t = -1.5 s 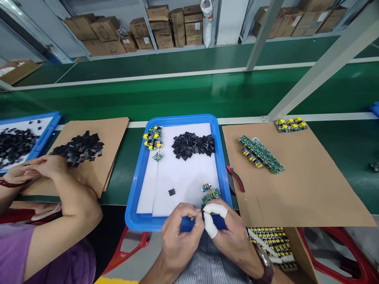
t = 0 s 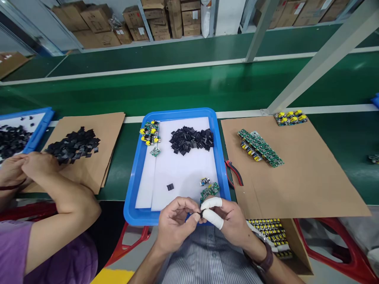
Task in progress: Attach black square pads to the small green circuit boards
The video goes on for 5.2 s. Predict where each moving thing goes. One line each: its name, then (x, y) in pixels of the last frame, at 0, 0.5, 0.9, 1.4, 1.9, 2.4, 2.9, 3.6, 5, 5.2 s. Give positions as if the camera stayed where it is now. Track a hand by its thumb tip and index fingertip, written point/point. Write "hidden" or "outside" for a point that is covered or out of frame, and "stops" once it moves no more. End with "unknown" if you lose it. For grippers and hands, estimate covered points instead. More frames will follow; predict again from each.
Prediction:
small green circuit board: (205, 181) (205, 181) (205, 181) (205, 181) (205, 181) (205, 181) (205, 181) (196, 185) (197, 202) (197, 203)
black square pad: (201, 214) (201, 210) (201, 211) (203, 209) (202, 214) (212, 198) (218, 191) (215, 191) (199, 201) (199, 202)
left hand: (199, 216)/(197, 213) (197, 216)/(196, 217) (197, 213)/(197, 217) (200, 213)/(199, 210) (201, 217)/(198, 215) (169, 182)/(175, 178) (183, 182)/(186, 175) (194, 185)/(197, 176) (201, 211)/(198, 194) (201, 212)/(199, 194)
right hand: (204, 215)/(202, 213) (206, 211)/(202, 207) (205, 214)/(201, 212) (208, 210)/(203, 204) (208, 219)/(198, 209) (213, 206)/(210, 196) (221, 195)/(219, 187) (219, 195)/(216, 190) (207, 206)/(197, 205) (206, 205)/(197, 204)

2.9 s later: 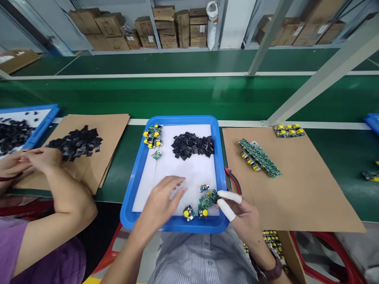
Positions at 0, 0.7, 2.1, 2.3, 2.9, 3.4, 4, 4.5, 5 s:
small green circuit board: (204, 188) (196, 191) (197, 208) stops
black square pad: (217, 198) (215, 197) (199, 207) (198, 207) (199, 207) (200, 210) (200, 208) stops
left hand: (183, 187)/(186, 180) (194, 190)/(197, 181) (200, 217)/(198, 200) (200, 218)/(198, 200) (200, 216)/(199, 200) (201, 219)/(200, 204) (200, 221)/(199, 202) (201, 217)/(199, 201) (201, 215)/(200, 201)
right hand: (220, 202)/(219, 194) (218, 202)/(216, 196) (206, 212)/(197, 211) (205, 211)/(197, 209) (205, 210)/(200, 212) (208, 215)/(206, 223) (206, 210)/(205, 215) (211, 212)/(214, 219) (214, 213)/(217, 217)

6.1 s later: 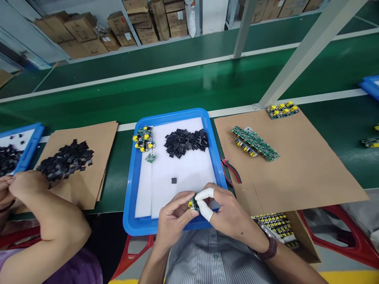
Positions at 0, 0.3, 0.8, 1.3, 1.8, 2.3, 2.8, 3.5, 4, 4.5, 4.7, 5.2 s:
small green circuit board: (193, 204) (193, 204) (192, 204) (196, 210) (197, 214) (194, 214) (195, 210) (195, 215) (195, 213) (191, 207) (192, 206) (189, 208)
left hand: (198, 211)/(195, 195) (199, 212)/(196, 196) (197, 209)/(195, 195) (200, 215)/(197, 200) (200, 220)/(199, 204) (198, 219)/(195, 208) (197, 215)/(196, 202) (200, 218)/(197, 209) (200, 218)/(196, 208) (195, 211)/(192, 199) (195, 210)/(190, 198) (193, 211)/(188, 199)
right hand: (202, 205)/(199, 208) (204, 204)/(200, 206) (196, 202)/(194, 201) (199, 203)/(198, 203) (201, 210)/(201, 206) (197, 219)/(200, 212) (202, 207)/(203, 203) (200, 219)/(202, 211) (205, 212)/(202, 219) (199, 206)/(195, 200) (200, 212)/(195, 202) (197, 212)/(192, 205)

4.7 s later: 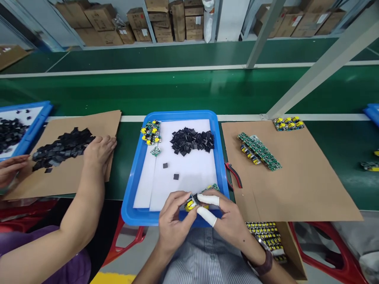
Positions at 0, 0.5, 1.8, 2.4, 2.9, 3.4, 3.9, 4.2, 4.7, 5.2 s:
small green circuit board: (192, 203) (189, 204) (145, 145) (150, 145) stops
black square pad: (165, 166) (165, 166) (165, 166) (164, 168) (178, 179) (201, 186) (210, 188) (210, 191) (208, 194) (205, 195)
left hand: (194, 207)/(192, 194) (192, 207)/(190, 195) (145, 150)/(145, 143) (161, 166)/(163, 157) (180, 183)/(179, 168) (199, 190)/(200, 180) (207, 187)/(206, 181) (205, 194)/(209, 191) (204, 197)/(208, 194) (202, 199)/(205, 197)
right hand: (200, 209)/(196, 199) (197, 209)/(193, 201) (223, 207)/(217, 196) (224, 199)/(218, 190) (201, 196)/(194, 188) (206, 193)/(204, 187) (213, 195)/(210, 184) (211, 195)/(209, 187) (212, 198)/(209, 190) (209, 200)/(206, 194)

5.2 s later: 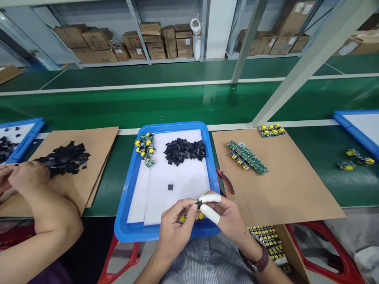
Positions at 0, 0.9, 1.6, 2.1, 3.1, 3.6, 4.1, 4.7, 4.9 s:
black square pad: (199, 204) (197, 213) (204, 208) (210, 200) (200, 209) (198, 213) (198, 215) (197, 216) (195, 218)
left hand: (196, 208)/(199, 206) (193, 216)/(196, 221) (167, 191)/(172, 184) (194, 206)/(196, 196) (197, 213)/(200, 208) (194, 215)/(197, 216) (196, 218)/(196, 212) stops
right hand: (203, 208)/(200, 203) (200, 219)/(193, 214) (206, 212)/(203, 205) (212, 207)/(209, 195) (206, 212)/(201, 208) (203, 213)/(197, 210) (203, 216)/(199, 211) (203, 216)/(197, 215) (200, 219)/(196, 217)

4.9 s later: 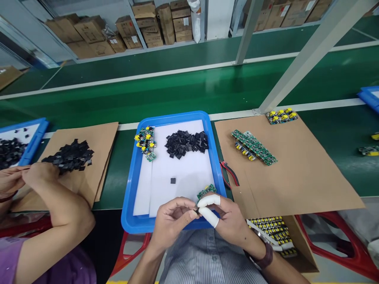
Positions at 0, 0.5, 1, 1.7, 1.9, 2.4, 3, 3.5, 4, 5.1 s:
black square pad: (198, 211) (198, 211) (200, 214) (200, 213) (199, 214) (196, 216) (196, 214) (197, 212) (196, 213) (196, 221)
left hand: (197, 212)/(196, 207) (193, 213)/(192, 208) (198, 218)/(197, 215) (197, 218)/(197, 215) (196, 218)/(197, 214) (195, 219)/(195, 215) (195, 217)/(195, 216) (194, 220)/(196, 214) (195, 218)/(200, 215) (200, 228)/(196, 225)
right hand: (202, 212)/(198, 210) (204, 212)/(201, 213) (206, 214)/(202, 213) (206, 212)/(200, 212) (205, 213)/(199, 212) (200, 220)/(195, 217) (201, 216)/(196, 214) (203, 212)/(199, 212) (201, 215)/(195, 214) (199, 218)/(195, 219)

